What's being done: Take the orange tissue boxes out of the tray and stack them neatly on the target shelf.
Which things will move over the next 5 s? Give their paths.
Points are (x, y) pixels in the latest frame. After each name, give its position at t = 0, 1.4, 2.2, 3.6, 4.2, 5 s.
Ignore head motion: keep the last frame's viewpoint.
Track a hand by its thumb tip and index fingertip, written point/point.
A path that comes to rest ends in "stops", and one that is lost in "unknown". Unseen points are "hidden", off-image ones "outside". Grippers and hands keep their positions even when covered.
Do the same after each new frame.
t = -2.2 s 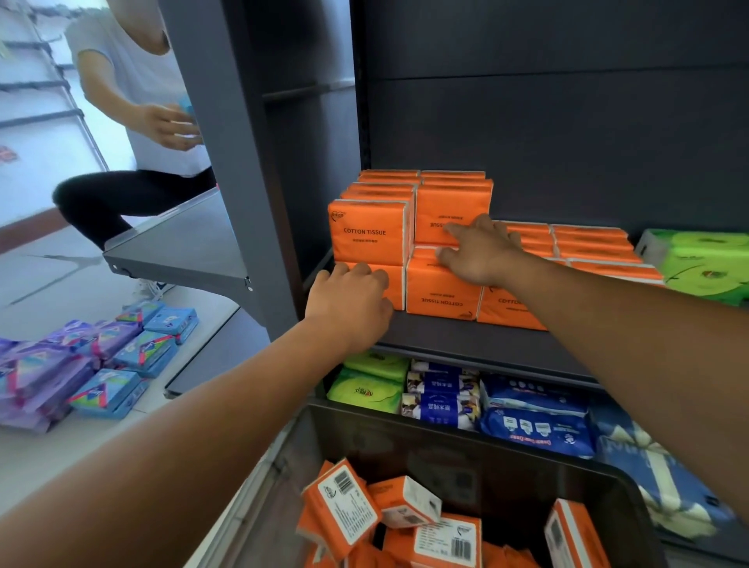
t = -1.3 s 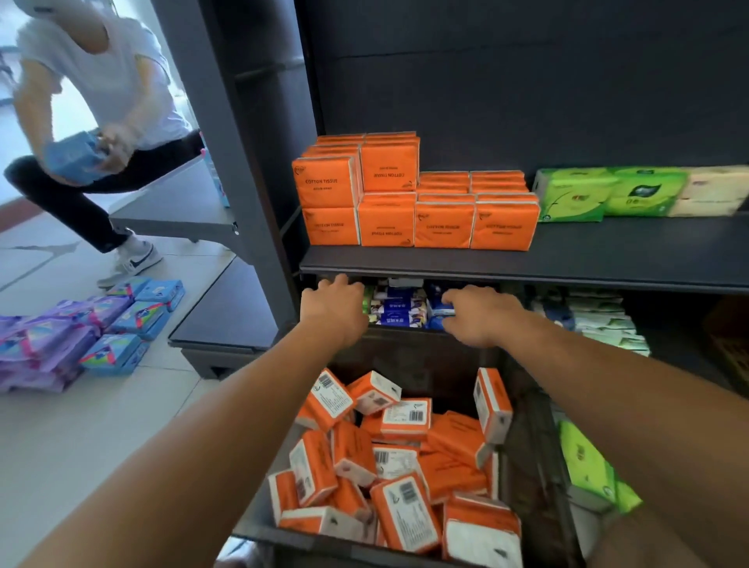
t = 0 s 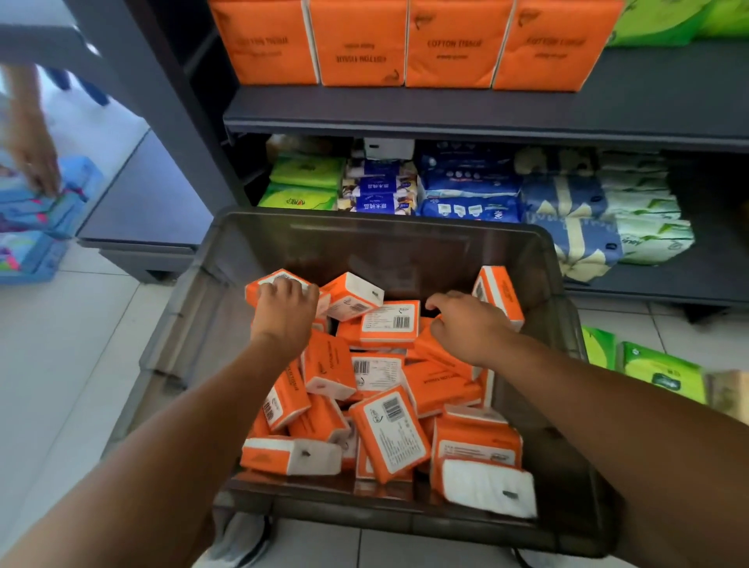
orange tissue pack: (283, 292) (258, 261) (245, 273) (186, 162) hidden outside
orange tissue pack: (351, 296) (351, 296) (347, 319) outside outside outside
left hand: (311, 318)/(306, 288) (248, 274)/(236, 230) (243, 281)/(226, 237) (217, 216)/(194, 156) outside outside
right hand: (433, 315)/(427, 302) (363, 271)/(384, 297) (356, 309)/(369, 298) outside outside outside

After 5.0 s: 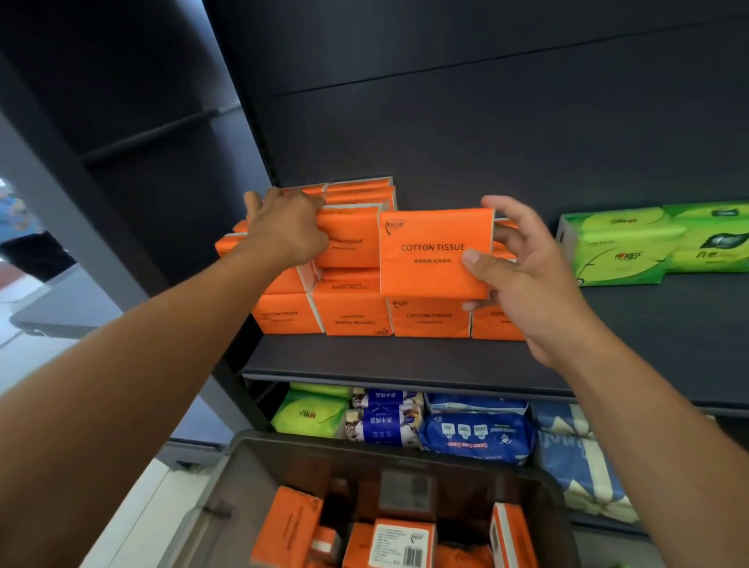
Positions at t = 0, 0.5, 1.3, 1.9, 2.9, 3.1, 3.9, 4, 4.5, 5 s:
orange tissue pack: (349, 238) (306, 238) (306, 238) (306, 238) hidden hidden hidden hidden hidden hidden
orange tissue pack: (437, 254) (381, 245) (340, 259) (347, 262) stops
orange tissue pack: (287, 527) (287, 527) (287, 527) (287, 527) (287, 527) (287, 527) (292, 522) (292, 522) (278, 518) (290, 506)
left hand: (310, 232)/(319, 227) (296, 225)/(296, 194) (291, 273)/(289, 217) (287, 296)/(273, 230) outside/(234, 561) outside/(234, 567) (289, 556)/(255, 529) (292, 559)/(260, 531) (263, 539)/(246, 506) (258, 552)/(245, 503)
right hand: (465, 250)/(483, 199) (404, 246)/(413, 199) (353, 267)/(363, 220) (369, 292)/(383, 234) outside/(426, 511) outside/(422, 525) outside/(381, 552) outside/(382, 544) outside/(348, 546) outside

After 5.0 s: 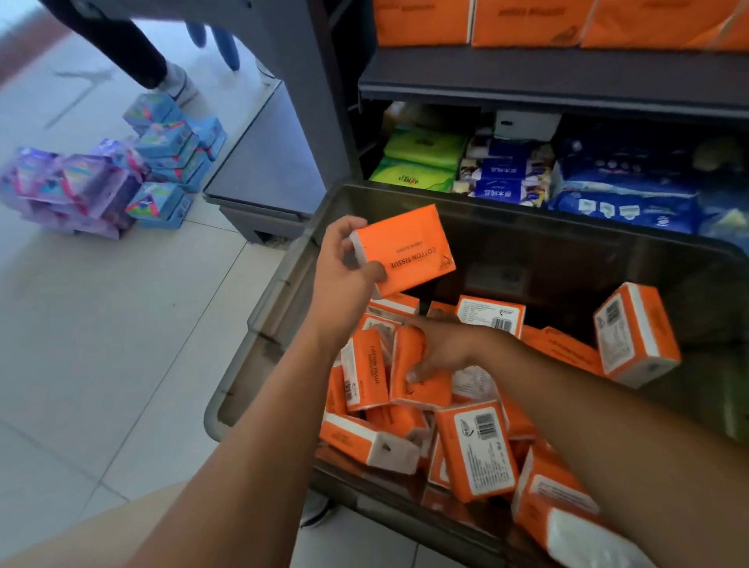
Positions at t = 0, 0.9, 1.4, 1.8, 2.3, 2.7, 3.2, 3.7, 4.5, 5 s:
orange tissue pack: (404, 249) outside hidden hidden outside outside outside stops
orange tissue pack: (420, 368) (648, 127) outside outside outside outside outside outside outside outside
left hand: (380, 274)/(367, 226) outside unknown
right hand: (407, 383)/(399, 323) (734, 67)/outside unknown

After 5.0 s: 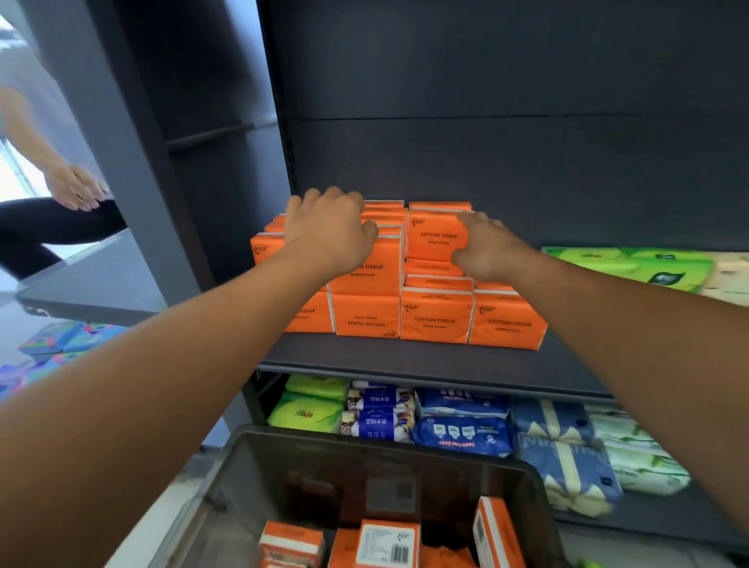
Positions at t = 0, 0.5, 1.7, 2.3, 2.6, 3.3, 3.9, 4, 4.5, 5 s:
orange tissue pack: (438, 237) (435, 220) stops
orange tissue pack: outside outside outside outside outside outside (313, 543) (321, 531) (325, 473) (348, 344)
orange tissue pack: (387, 546) (387, 546) (387, 546) (387, 546) (387, 546) (382, 547) (404, 495) (415, 482) (479, 407) (490, 323)
left hand: (371, 219)/(357, 205) (359, 302)/(337, 261) outside outside outside/(286, 551) outside/(306, 529) (286, 530)/(314, 490) (287, 515)/(317, 465) (282, 442)/(307, 378) (294, 320)/(321, 267)
right hand: (458, 253)/(464, 205) (470, 333)/(464, 286) outside/(425, 555) outside/(431, 558) outside/(413, 550) outside/(386, 527) (413, 519)/(419, 479) (426, 505)/(435, 464) (497, 413)/(508, 381) (534, 300)/(547, 270)

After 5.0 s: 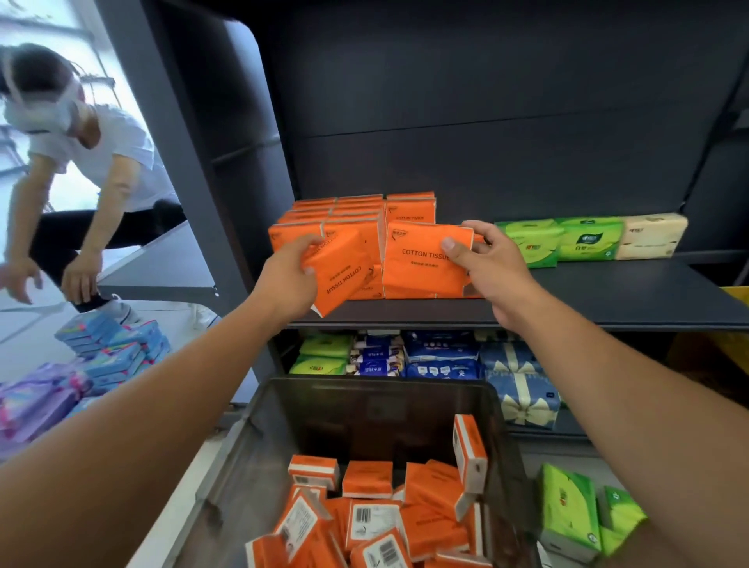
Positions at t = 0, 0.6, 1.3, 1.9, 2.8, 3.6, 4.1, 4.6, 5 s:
orange tissue pack: (338, 271) (404, 151) (415, 216) (397, 224) hidden hidden hidden hidden hidden
orange tissue pack: (428, 260) (434, 225) (449, 236) (437, 222) (410, 233) stops
left hand: (305, 263)/(320, 232) (374, 161)/(391, 139) (399, 205)/(414, 196) (393, 202)/(400, 188) (360, 205)/(364, 192) (337, 370)/(319, 340) (334, 456)/(320, 447) (334, 559)/(322, 532) outside/(316, 559)
right hand: (445, 238)/(459, 223) (451, 217)/(462, 194) (472, 225)/(475, 203) (452, 217)/(463, 194) (430, 228)/(450, 197) (426, 363)/(434, 328) (414, 411)/(419, 385) (396, 424)/(401, 408) (387, 431)/(391, 419)

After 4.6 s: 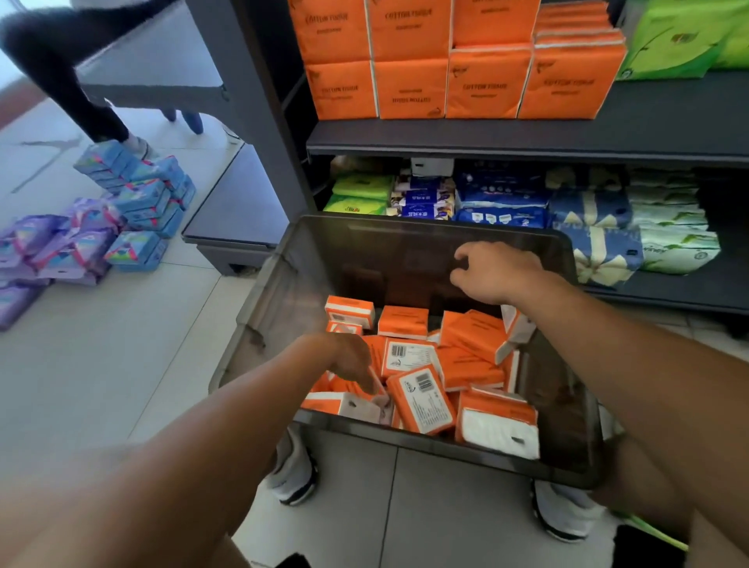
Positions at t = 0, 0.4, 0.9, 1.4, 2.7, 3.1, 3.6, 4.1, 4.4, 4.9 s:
orange tissue pack: (342, 406) (343, 397) (331, 388) (366, 320) (368, 293) (355, 248) (358, 177) outside outside outside
orange tissue pack: (470, 368) (470, 368) (470, 368) (470, 368) (467, 371) (464, 280) (475, 115) (551, 28) (596, 29) (615, 37)
left hand: (376, 384)/(362, 361) (346, 412)/(356, 381) (349, 378)/(365, 337) (351, 312)/(360, 285) (353, 289)/(354, 259) (340, 250)/(332, 221) (344, 192)/(327, 163) (386, 42)/(363, 23) outside outside
right hand: (451, 267)/(455, 252) (437, 275)/(441, 265) (460, 277)/(462, 269) (477, 315)/(482, 320) (479, 366)/(483, 335) (486, 276)/(468, 235) (511, 110)/(514, 66) (598, 16)/outside (638, 19)/outside (659, 23)/outside

